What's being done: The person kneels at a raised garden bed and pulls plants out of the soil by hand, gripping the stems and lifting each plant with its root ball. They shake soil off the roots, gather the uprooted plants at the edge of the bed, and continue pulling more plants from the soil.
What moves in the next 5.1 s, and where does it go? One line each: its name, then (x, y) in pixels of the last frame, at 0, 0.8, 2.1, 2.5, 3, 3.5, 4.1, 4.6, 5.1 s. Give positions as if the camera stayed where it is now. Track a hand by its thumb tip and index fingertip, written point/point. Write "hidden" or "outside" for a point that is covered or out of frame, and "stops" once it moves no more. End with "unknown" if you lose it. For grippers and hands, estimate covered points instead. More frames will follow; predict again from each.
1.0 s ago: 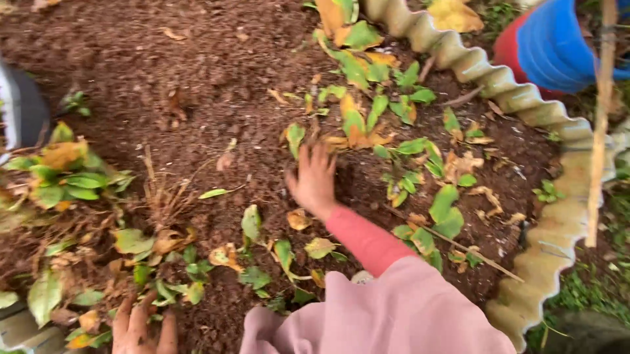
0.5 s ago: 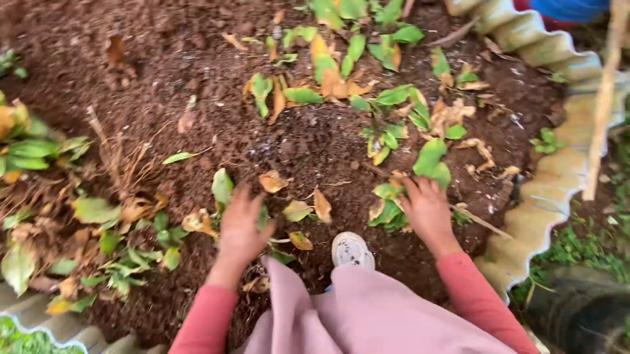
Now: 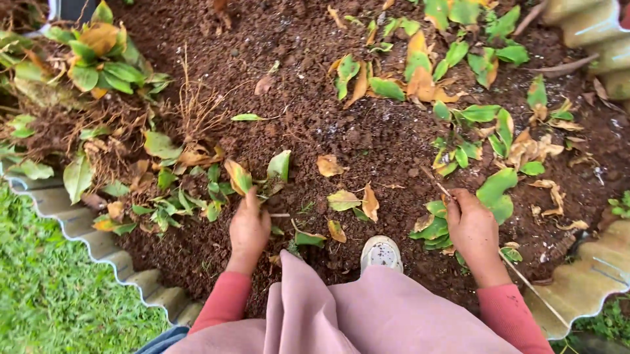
long thin wooden stick: (498, 252) outside outside outside outside outside outside outside outside
plant sprig with long green and orange leaves: (246, 187) (271, 177) stops
small leafy green plant: (435, 226) (435, 226) (459, 231) (454, 230) (457, 227) (466, 230) (468, 231) (467, 232) (466, 245)
left hand: (267, 212)/(250, 181) (355, 194)/(360, 164) (453, 244)/(471, 243) (451, 242)/(462, 238) (451, 234)/(467, 229) (461, 236)/(474, 228) (464, 233)/(472, 231) (457, 232)/(467, 231) (465, 233)/(481, 221)
right hand: (452, 201)/(456, 191) (533, 302)/(531, 297) (497, 296)/(493, 295) (466, 266)/(466, 270) (487, 280)/(483, 280) (476, 269)/(475, 270) (462, 271)/(459, 273) (485, 278)/(480, 275) (452, 257)/(452, 260)

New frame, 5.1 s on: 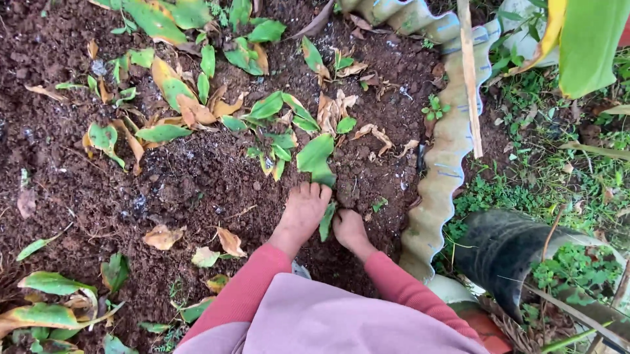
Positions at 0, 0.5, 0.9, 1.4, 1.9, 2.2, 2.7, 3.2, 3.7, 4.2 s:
left hand: (316, 203)/(322, 186) (314, 210)/(317, 196) (319, 209)/(313, 194) (227, 227)/(224, 216) (252, 223)/(251, 215) (254, 226)/(252, 217) (222, 224)/(224, 212) (227, 219)/(225, 207) (250, 216)/(249, 203) (323, 214)/(331, 202)
right hand: (335, 217)/(338, 218) (353, 224)/(355, 227) (340, 214)/(341, 215) (342, 221)/(343, 218) (343, 221)/(344, 219) (341, 225)/(341, 225) (344, 223)/(345, 219) (325, 230)/(329, 229) (322, 220)/(323, 217) (368, 215)/(369, 217)

